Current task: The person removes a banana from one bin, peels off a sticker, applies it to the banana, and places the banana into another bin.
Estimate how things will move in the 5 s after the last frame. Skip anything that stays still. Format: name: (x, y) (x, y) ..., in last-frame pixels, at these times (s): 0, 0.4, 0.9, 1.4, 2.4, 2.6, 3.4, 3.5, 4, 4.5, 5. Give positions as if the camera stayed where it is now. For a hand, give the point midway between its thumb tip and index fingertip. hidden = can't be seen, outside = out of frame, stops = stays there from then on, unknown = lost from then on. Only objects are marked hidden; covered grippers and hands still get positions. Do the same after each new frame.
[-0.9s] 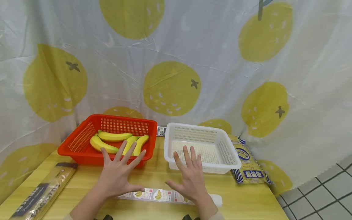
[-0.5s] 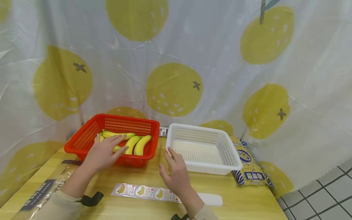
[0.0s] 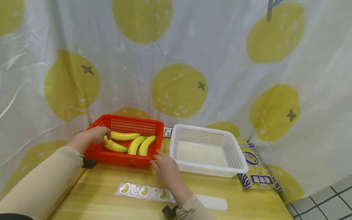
yellow banana with green tip: (114, 147) (115, 147) (115, 149) (115, 149) hidden hidden (134, 145) (145, 158) (160, 212) (158, 210) (158, 210)
long white strip of stickers: (170, 196) (170, 196) (170, 196) (170, 196) (170, 196) (170, 196) (170, 196) (170, 196) (176, 190) stops
banana label sticker: (129, 189) (129, 189) (129, 189) (129, 189) (129, 189) (129, 189) (129, 189) (129, 189) (143, 185) stops
right hand: (148, 159) (148, 159) (148, 158) (148, 158) (148, 158) (148, 158) (154, 171) (157, 182) (173, 191) stops

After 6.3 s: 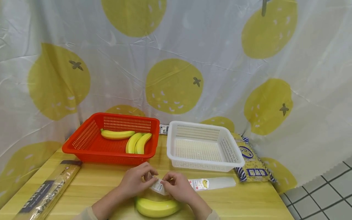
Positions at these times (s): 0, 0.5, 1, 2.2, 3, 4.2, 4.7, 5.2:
long white strip of stickers: (190, 185) (190, 185) (190, 186) (193, 192) (192, 191) stops

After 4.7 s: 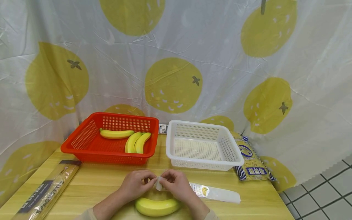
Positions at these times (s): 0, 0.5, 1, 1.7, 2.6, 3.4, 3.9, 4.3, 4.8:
banana label sticker: (158, 183) (158, 182) (157, 181) (157, 180) (157, 178) (155, 177) stops
left hand: (152, 181) (152, 181) (152, 181) (151, 180) (151, 180) (149, 177) stops

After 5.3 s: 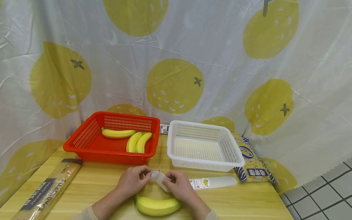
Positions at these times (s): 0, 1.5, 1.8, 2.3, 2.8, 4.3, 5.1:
long white strip of stickers: (191, 184) (191, 185) (192, 185) (192, 185) (192, 185) (196, 189) (196, 188)
banana label sticker: (155, 176) (154, 175) (154, 175) (153, 175) (153, 174) (151, 178) (160, 193)
left hand: (147, 175) (147, 175) (147, 174) (146, 174) (146, 172) (149, 179) (151, 191)
right hand: (159, 182) (159, 182) (159, 183) (160, 183) (160, 183) (166, 173) (159, 191)

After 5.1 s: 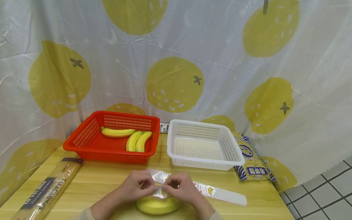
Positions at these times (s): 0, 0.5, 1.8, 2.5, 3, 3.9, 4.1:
yellow banana with green tip: (158, 207) (158, 207) (157, 197) stops
banana label sticker: (159, 192) (159, 207) (159, 197) stops
left hand: (151, 190) (148, 206) (153, 195) (151, 197) (151, 198) (153, 198) (153, 198)
right hand: (159, 190) (160, 206) (158, 196) stops

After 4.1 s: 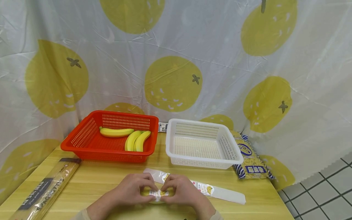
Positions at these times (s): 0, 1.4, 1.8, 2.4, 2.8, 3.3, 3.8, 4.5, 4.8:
yellow banana with green tip: (157, 195) (157, 196) (157, 197) (160, 205) (162, 205) (164, 203) (169, 204) (197, 139) (193, 137)
banana label sticker: (158, 195) (158, 196) (158, 197) (165, 206) (167, 204) (168, 203) (173, 203) (198, 138) (192, 136)
left hand: (152, 197) (150, 199) (151, 190) (164, 158) (165, 155) stops
right hand: (157, 197) (157, 198) (158, 199) (167, 205) (177, 199) (177, 202) (183, 202) (206, 144) (200, 136)

